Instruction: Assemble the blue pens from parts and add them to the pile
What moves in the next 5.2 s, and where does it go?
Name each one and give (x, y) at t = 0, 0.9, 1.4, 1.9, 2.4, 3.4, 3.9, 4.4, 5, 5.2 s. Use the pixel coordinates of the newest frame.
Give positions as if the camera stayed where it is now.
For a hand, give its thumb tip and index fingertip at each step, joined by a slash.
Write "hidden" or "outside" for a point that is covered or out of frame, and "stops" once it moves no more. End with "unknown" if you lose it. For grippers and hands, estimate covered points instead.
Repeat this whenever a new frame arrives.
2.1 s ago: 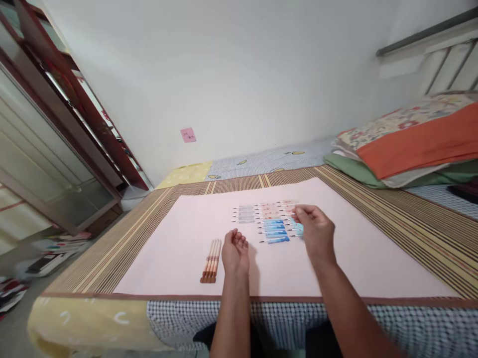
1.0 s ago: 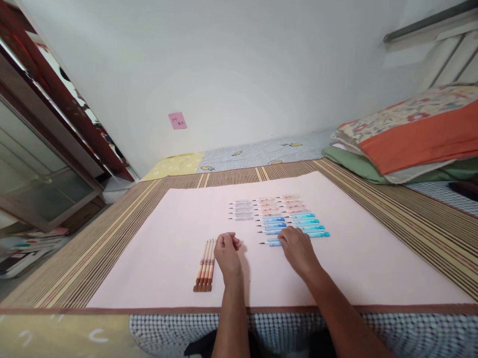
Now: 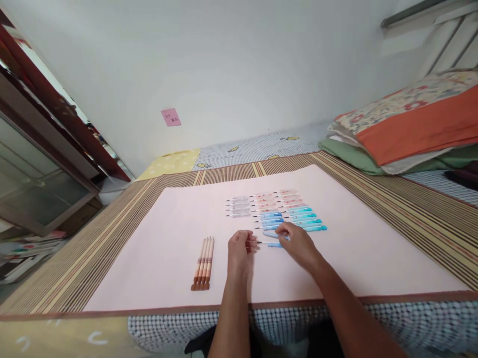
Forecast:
blue pen barrel: (276, 245) (276, 245) (276, 245) (276, 245) (276, 245) (276, 245) (276, 245) (276, 245) (273, 233) (275, 230)
light blue pen tip section: (272, 235) (240, 229) (240, 228) (241, 228) (241, 228) (252, 229) (252, 228) (245, 226) stops
white pen refill with black tip: (268, 243) (268, 246) (270, 255) (267, 244) (269, 226) (265, 228) stops
left hand: (249, 229)/(251, 233) (234, 227)/(236, 231) (234, 228)/(235, 232) (233, 226)/(234, 231) (233, 227)/(234, 231) (255, 227)/(254, 226) (255, 226)/(254, 225) (244, 227)/(245, 227) (240, 226)/(242, 226) (240, 225)/(243, 227)
right hand: (282, 235)/(276, 233) (284, 239)/(282, 245) (276, 239)/(273, 246) (280, 243)/(276, 246) (273, 223)/(275, 227) (271, 223)/(268, 211) (274, 223)/(269, 229) (276, 229)/(271, 225) (276, 234)/(277, 234) (278, 230)/(280, 227)

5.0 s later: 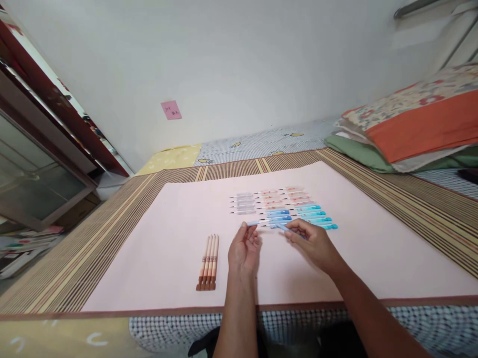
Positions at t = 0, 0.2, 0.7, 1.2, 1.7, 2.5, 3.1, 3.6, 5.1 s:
blue pen barrel: (294, 232) (298, 228) (298, 229) (292, 232) (279, 234) (275, 242) (273, 240) (281, 250) (268, 243)
light blue pen tip section: (251, 225) (252, 224) (254, 224) (260, 227) (259, 229) (263, 234) (261, 229) (262, 230) (249, 231)
left hand: (246, 223)/(249, 223) (246, 223)/(249, 225) (246, 222)/(249, 226) (255, 220)/(253, 230) (253, 219)/(253, 231) (262, 225)/(260, 235) (263, 226)/(264, 226) (264, 226)/(265, 224) (243, 224)/(243, 224)
right hand: (286, 232)/(286, 233) (288, 228)/(289, 225) (288, 229)/(288, 226) (282, 233)/(281, 231) (279, 235)/(274, 234) (273, 240)/(274, 244) (273, 238)/(280, 254) (273, 236)/(271, 249) (278, 244)/(267, 236)

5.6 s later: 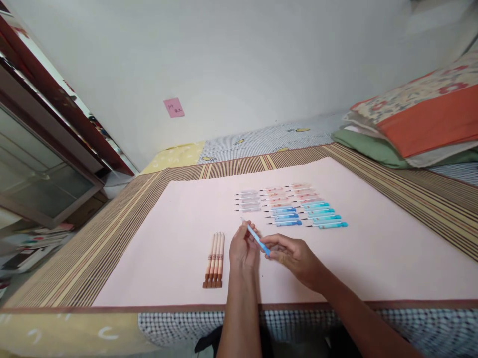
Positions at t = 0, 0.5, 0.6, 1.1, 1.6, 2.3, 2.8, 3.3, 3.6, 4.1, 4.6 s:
blue pen barrel: (262, 245) (258, 254) (258, 254) (255, 257) (252, 258) (245, 265) (235, 274) (233, 275) (233, 273) (228, 271) (226, 271)
light blue pen tip section: (249, 228) (246, 228) (246, 228) (246, 231) (245, 231) (234, 234) (231, 241) (228, 240) (230, 243) (228, 244) (226, 244)
left hand: (246, 221)/(248, 223) (243, 217)/(245, 223) (244, 217)/(244, 223) (245, 217)/(243, 226) (246, 217)/(245, 225) (208, 222)/(210, 221) (233, 227)/(235, 232) (223, 224)/(226, 229) (182, 237)/(183, 235) stops
right hand: (268, 253)/(259, 243) (263, 271)/(254, 249) (264, 272)/(254, 249) (262, 269)/(261, 263) (261, 270)/(258, 269) (255, 278)/(251, 278) (246, 285)/(241, 291) (243, 287)/(239, 292) (240, 287)/(236, 290) (234, 284)/(230, 285) (232, 285)/(228, 286)

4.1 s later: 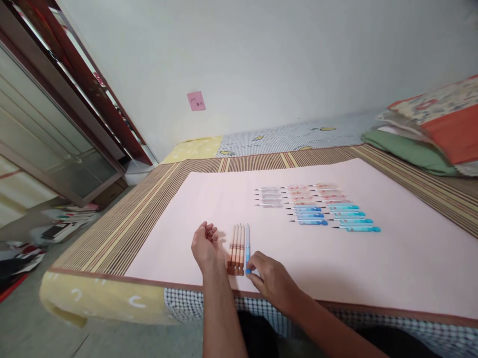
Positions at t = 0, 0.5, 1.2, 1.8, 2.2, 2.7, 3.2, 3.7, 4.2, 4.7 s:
left hand: (206, 225)/(205, 223) (208, 225)/(208, 223) (209, 224)/(208, 222) (212, 223)/(211, 220) (250, 212)/(251, 211) (261, 209)/(260, 210) (264, 210)/(264, 212) (268, 211)/(267, 212) (270, 211)/(269, 212) (273, 211)/(272, 213)
right hand: (252, 273)/(250, 273) (251, 273)/(247, 274) (260, 271)/(251, 272) (277, 259)/(271, 261) (285, 265)/(280, 268) (333, 199)/(327, 199) (315, 216)/(310, 221) (322, 214)/(317, 221) (324, 218)/(321, 225) (322, 226)/(317, 229)

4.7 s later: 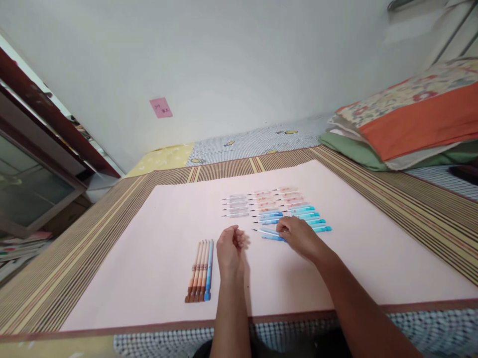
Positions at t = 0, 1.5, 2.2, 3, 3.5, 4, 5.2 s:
light blue pen tip section: hidden (245, 228) (242, 229) (237, 228) (236, 228) (237, 227) (229, 228)
white pen refill with black tip: (269, 233) (265, 238) (265, 235) (260, 223) (259, 223) (253, 225) (259, 228)
right hand: (286, 233)/(281, 237) (277, 238)/(275, 242) (273, 236)/(272, 237) (269, 220)/(271, 224) (267, 219)/(269, 224) (261, 220)/(256, 224) (269, 224)/(272, 234)

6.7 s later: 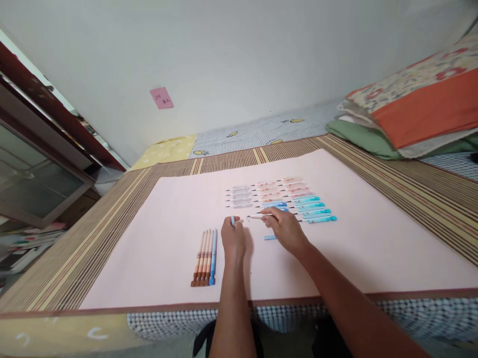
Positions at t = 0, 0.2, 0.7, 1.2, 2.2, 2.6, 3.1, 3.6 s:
white pen refill with black tip: (263, 218) (266, 214) (270, 213) (272, 213) (274, 211) (259, 213) stops
left hand: (237, 223)/(239, 220) (242, 224)/(245, 216) (245, 224)/(247, 226) (228, 224)/(231, 225) (240, 211)/(238, 216) (237, 212)/(235, 207) (234, 212)/(233, 212) (235, 212)/(235, 211)
right hand: (267, 216)/(260, 215) (272, 214)/(265, 211) (278, 213)/(270, 209) (280, 214)/(272, 210) (277, 208)/(273, 206) (268, 214)/(264, 213) stops

